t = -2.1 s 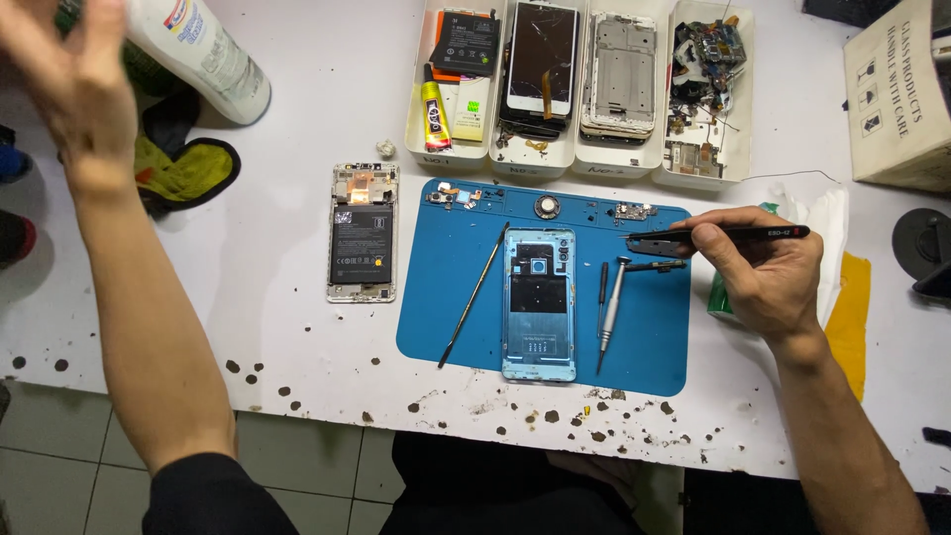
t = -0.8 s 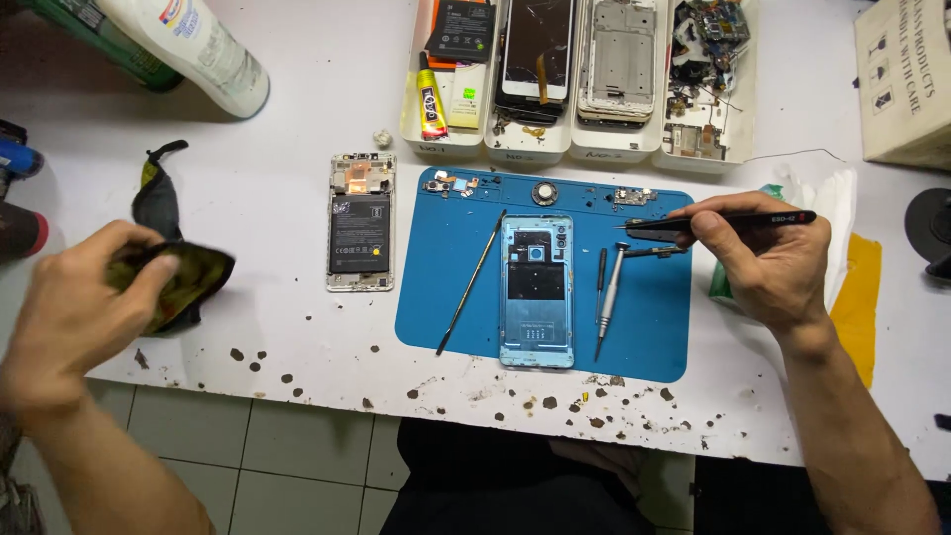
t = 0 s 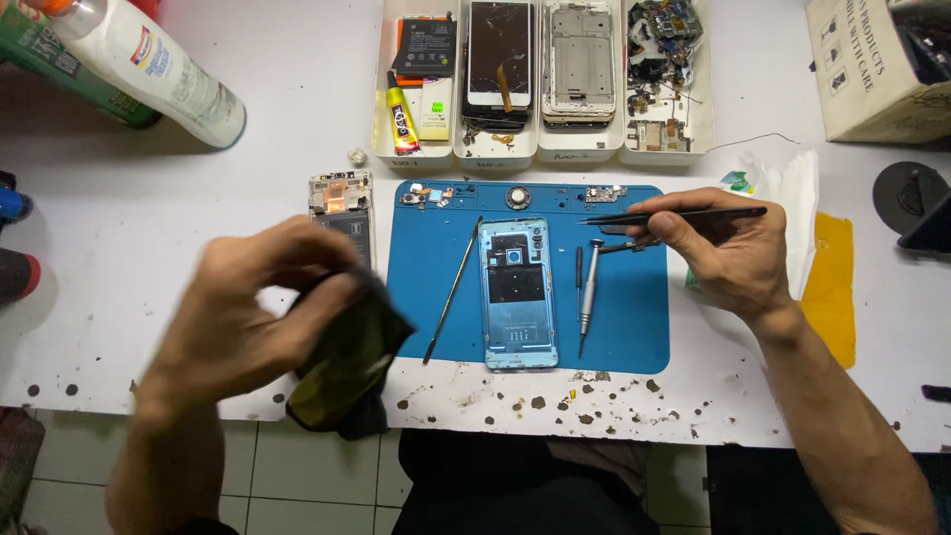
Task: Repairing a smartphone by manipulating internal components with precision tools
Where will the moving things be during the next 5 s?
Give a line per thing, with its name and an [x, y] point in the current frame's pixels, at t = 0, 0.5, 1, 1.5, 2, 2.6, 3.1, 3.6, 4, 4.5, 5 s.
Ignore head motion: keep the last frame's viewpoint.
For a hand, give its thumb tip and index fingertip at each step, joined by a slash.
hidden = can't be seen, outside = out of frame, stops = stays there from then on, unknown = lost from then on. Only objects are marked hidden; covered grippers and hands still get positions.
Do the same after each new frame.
yellow-green and gray cleaning cloth: [348, 354] [405, 332] [407, 332] [398, 335] [398, 339] [391, 348] stops
black precision tweezers: [676, 215] [631, 243] [617, 269] [606, 284] [632, 265] [643, 253] [578, 262] [616, 200] [622, 183] [590, 217] [591, 225]
left hand: [351, 283]/[353, 275] [522, 223]/[517, 210] [512, 219]/[530, 227] [517, 260]/[530, 252] [516, 255]/[524, 233] [515, 259]/[526, 262] [521, 263]/[527, 254] [508, 234]/[516, 229] [515, 226]/[522, 223] stops
right hand: [647, 221]/[640, 210] [600, 248]/[602, 231] [568, 258]/[558, 254] [569, 280]/[555, 277] [593, 259]/[588, 253] [598, 243]/[585, 245] [543, 255]/[535, 247] [571, 197]/[555, 207] [586, 184]/[573, 182] [551, 213]/[548, 212] [554, 219]/[545, 219]

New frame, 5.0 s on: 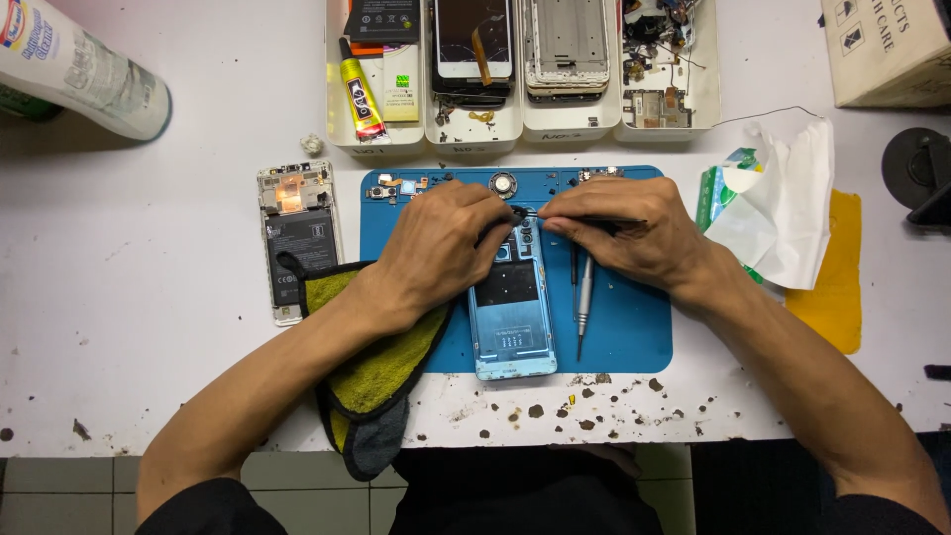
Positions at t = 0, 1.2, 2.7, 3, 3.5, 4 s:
left hand: [504, 224]/[509, 218] [486, 287]/[502, 234] [494, 324]/[508, 236] [493, 325]/[505, 240] stops

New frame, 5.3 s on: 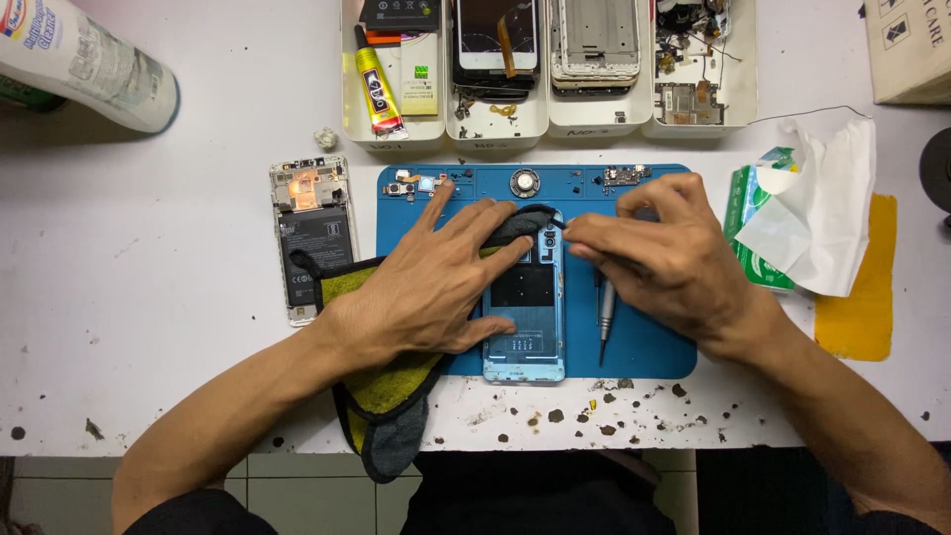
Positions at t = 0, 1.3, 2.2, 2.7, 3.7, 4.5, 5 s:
black precision tweezers: [609, 253] [609, 238] [605, 251] [619, 222] [610, 246] [607, 257] [604, 262]
right hand: [574, 246]/[571, 231] [578, 230]/[574, 220] [573, 242]/[566, 231] [591, 231]/[581, 209] [574, 236]/[572, 230] [583, 254]/[569, 235] [584, 253]/[565, 239]

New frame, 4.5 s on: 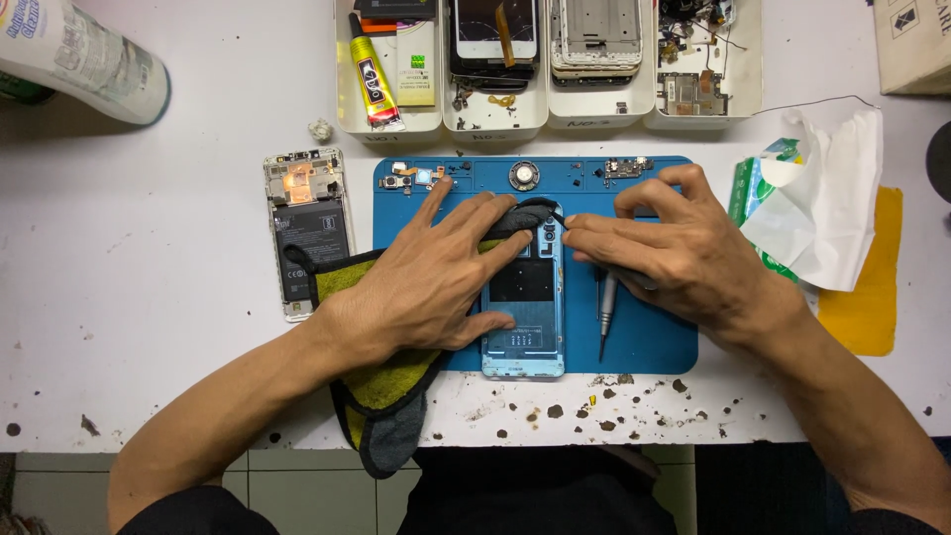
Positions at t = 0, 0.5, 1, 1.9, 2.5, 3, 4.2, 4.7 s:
black precision tweezers: [606, 253] [604, 258] [611, 241] [620, 196] [616, 200] [595, 222] [576, 242] [574, 218]
right hand: [583, 250]/[568, 231] [584, 249]/[564, 235] [586, 244]/[573, 219] [590, 208]/[579, 193] [579, 212]/[569, 195] [558, 223]/[560, 212] [548, 230]/[545, 222] [547, 224]/[548, 213]

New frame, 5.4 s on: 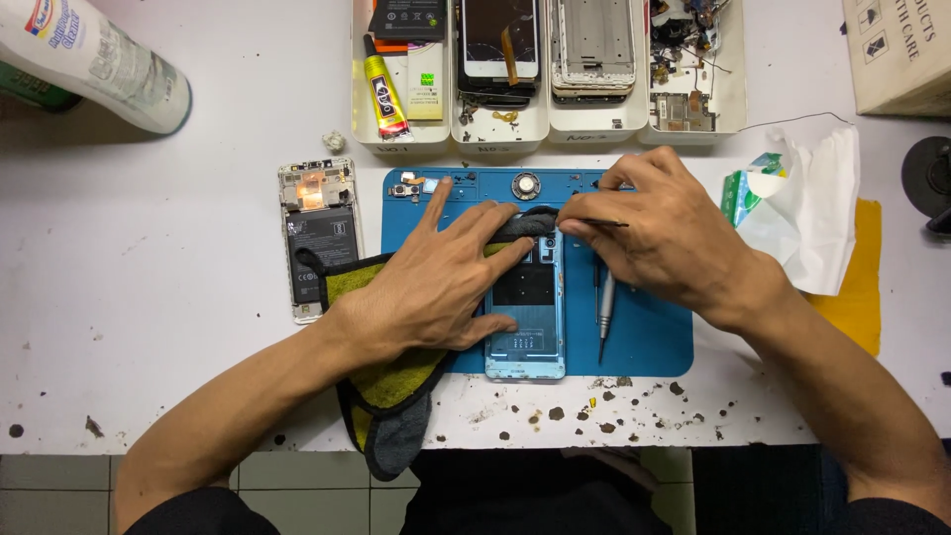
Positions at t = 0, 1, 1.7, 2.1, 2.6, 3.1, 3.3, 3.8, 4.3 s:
black precision tweezers: [591, 221] [601, 244] [591, 259] [591, 255] [596, 235] [615, 197] [611, 208] [594, 244] [597, 257]
right hand: [564, 226]/[567, 220] [570, 237]/[570, 227] [554, 241]/[561, 238] [553, 244]/[561, 236] [571, 229]/[562, 222] [585, 199]/[571, 201] [579, 213]/[571, 210] [553, 242]/[565, 231] [576, 256]/[565, 230]

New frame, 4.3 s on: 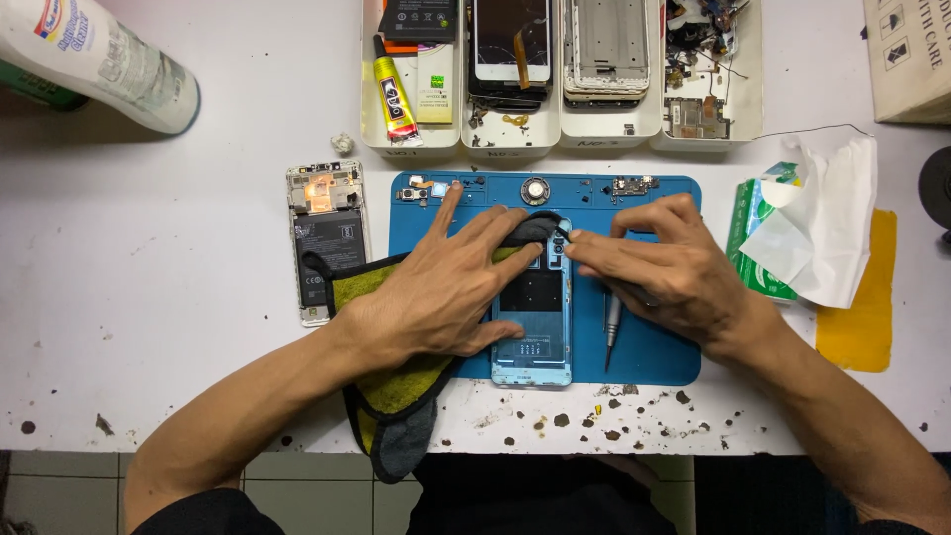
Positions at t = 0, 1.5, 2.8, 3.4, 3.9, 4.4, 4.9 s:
black precision tweezers: [606, 267] [621, 251] [620, 210] [608, 252] [618, 258] [638, 224] [628, 233]
right hand: [584, 266]/[574, 240] [602, 258]/[580, 229] [595, 229]/[581, 212] [581, 252]/[575, 235] [601, 260]/[584, 235] [606, 233]/[596, 219] [598, 241]/[587, 222]

